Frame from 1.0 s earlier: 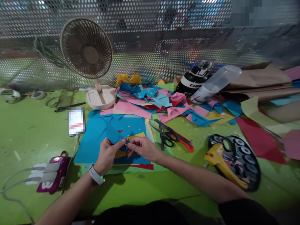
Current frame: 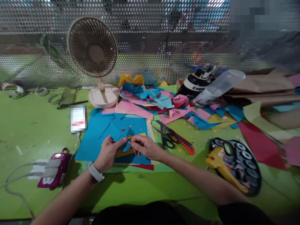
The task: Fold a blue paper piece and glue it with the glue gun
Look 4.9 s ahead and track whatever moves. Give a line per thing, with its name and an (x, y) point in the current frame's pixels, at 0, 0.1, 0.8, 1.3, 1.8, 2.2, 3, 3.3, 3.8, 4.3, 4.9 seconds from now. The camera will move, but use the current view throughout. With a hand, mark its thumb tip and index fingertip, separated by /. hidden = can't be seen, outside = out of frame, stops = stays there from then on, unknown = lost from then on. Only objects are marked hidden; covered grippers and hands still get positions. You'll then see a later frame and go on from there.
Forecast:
folded blue paper piece: (120, 136) (120, 134) (123, 132) (132, 122) (131, 129) (126, 129) (128, 142) (128, 142) (127, 138) (126, 135) (127, 134)
left hand: (127, 139)/(115, 143) (128, 140)/(116, 143) (132, 143)/(124, 138) (130, 142)/(126, 131) (127, 140)/(125, 139) (121, 134)/(120, 138) (126, 139)/(122, 143) (125, 138)/(119, 144) (126, 138)/(120, 143) stops
right hand: (130, 143)/(134, 147) (131, 140)/(135, 145) (132, 139)/(137, 145) (137, 131)/(139, 137) (136, 132)/(137, 136) (135, 133)/(131, 140) (134, 149)/(123, 150) (132, 154)/(124, 152) (131, 152)/(125, 150) (131, 146)/(129, 149) (130, 144)/(130, 148)

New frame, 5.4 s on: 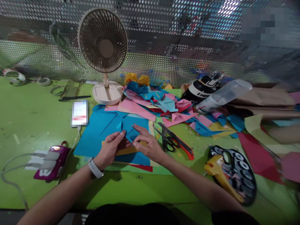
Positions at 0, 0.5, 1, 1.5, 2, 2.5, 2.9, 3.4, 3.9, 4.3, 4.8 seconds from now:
folded blue paper piece: (129, 132) (130, 133) (130, 132) (130, 133) (130, 133) (129, 133) (129, 133) (125, 130) (122, 131) (123, 132) (126, 132)
left hand: (128, 133)/(125, 139) (127, 133)/(125, 139) (130, 138)/(124, 142) (132, 141)/(123, 144) (133, 142)/(124, 144) (133, 142)/(124, 144) (132, 141)/(122, 145) (128, 135)/(119, 139) (126, 135)/(119, 139) (127, 137)/(119, 139) (130, 138)/(123, 141)
right hand: (133, 143)/(134, 147) (134, 144)/(134, 147) (133, 144)/(135, 148) (134, 144)/(137, 148) (134, 144)/(137, 148) (134, 144)/(137, 148) (134, 145)/(137, 149) (137, 136)/(137, 135) (130, 140)/(133, 145) (132, 141)/(133, 144) (129, 139)/(133, 147)

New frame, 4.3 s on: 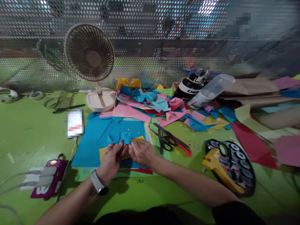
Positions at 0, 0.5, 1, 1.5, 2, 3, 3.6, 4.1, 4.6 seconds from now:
folded blue paper piece: (120, 138) (122, 138) (122, 138) (123, 138) (124, 137) (126, 142) (126, 146) (134, 149) (134, 151)
left hand: (124, 143)/(117, 146) (126, 144)/(120, 147) (125, 144)/(119, 148) (126, 144)/(117, 149) (127, 144)/(116, 146) (125, 145)/(123, 131) (128, 146)/(127, 141) (128, 161)/(137, 152) (132, 162)/(133, 155)
right hand: (129, 146)/(131, 150) (126, 145)/(131, 152) (129, 141)/(131, 153) (130, 142)/(136, 149) (133, 140)/(135, 148) (132, 137)/(135, 141) (132, 148)/(130, 147) (141, 152)/(138, 150) (141, 152)/(137, 151)

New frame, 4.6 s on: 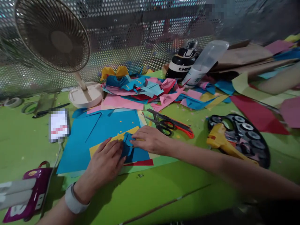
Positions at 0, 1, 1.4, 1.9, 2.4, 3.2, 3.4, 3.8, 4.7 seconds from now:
left hand: (126, 158)/(126, 150) (127, 160)/(126, 150) (126, 160)/(126, 151) (129, 162)/(128, 148) (132, 165)/(128, 146) (128, 163)/(126, 150) stops
right hand: (134, 144)/(131, 144) (131, 139)/(131, 141) (130, 139)/(131, 140) (131, 138)/(132, 141) (132, 139)/(133, 140) (129, 144)/(132, 145) (129, 140)/(132, 142) (130, 141)/(131, 144) (130, 139)/(133, 141)

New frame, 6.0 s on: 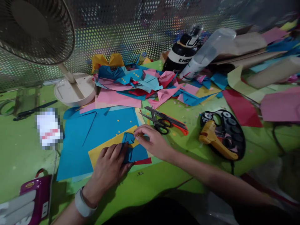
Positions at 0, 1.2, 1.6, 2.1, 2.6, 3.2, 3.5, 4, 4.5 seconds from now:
left hand: (131, 163)/(128, 144) (130, 161)/(127, 146) (130, 161)/(127, 145) (125, 158)/(125, 144) (128, 145)/(121, 143) (125, 146)/(120, 142) (124, 147)/(120, 143) (124, 147)/(120, 143) (126, 161)/(123, 156)
right hand: (137, 137)/(135, 138) (132, 158)/(129, 142) (137, 142)/(140, 144) (127, 146)/(139, 148) (130, 143)/(139, 148) (130, 143)/(139, 148) (129, 145)/(140, 148) (134, 146)/(140, 151) (135, 149)/(138, 152)

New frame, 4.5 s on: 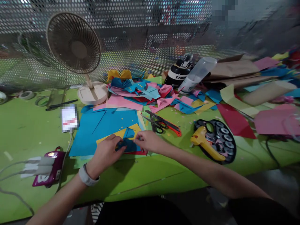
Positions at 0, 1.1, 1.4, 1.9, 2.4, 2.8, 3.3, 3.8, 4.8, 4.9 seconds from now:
left hand: (125, 146)/(123, 144) (129, 155)/(126, 145) (129, 157)/(126, 145) (129, 157)/(125, 144) (128, 154)/(126, 138) (133, 156)/(127, 138) (134, 156)/(129, 138) (133, 155)/(129, 136) (134, 158)/(129, 139) (133, 158)/(129, 140)
right hand: (134, 140)/(136, 143) (127, 140)/(127, 137) (129, 139)/(128, 139) (132, 142)/(129, 142) (133, 141)/(130, 142) (133, 140)/(129, 139) (131, 138)/(131, 138) (130, 139)/(130, 137) (134, 139)/(131, 136) (134, 139)/(131, 136)

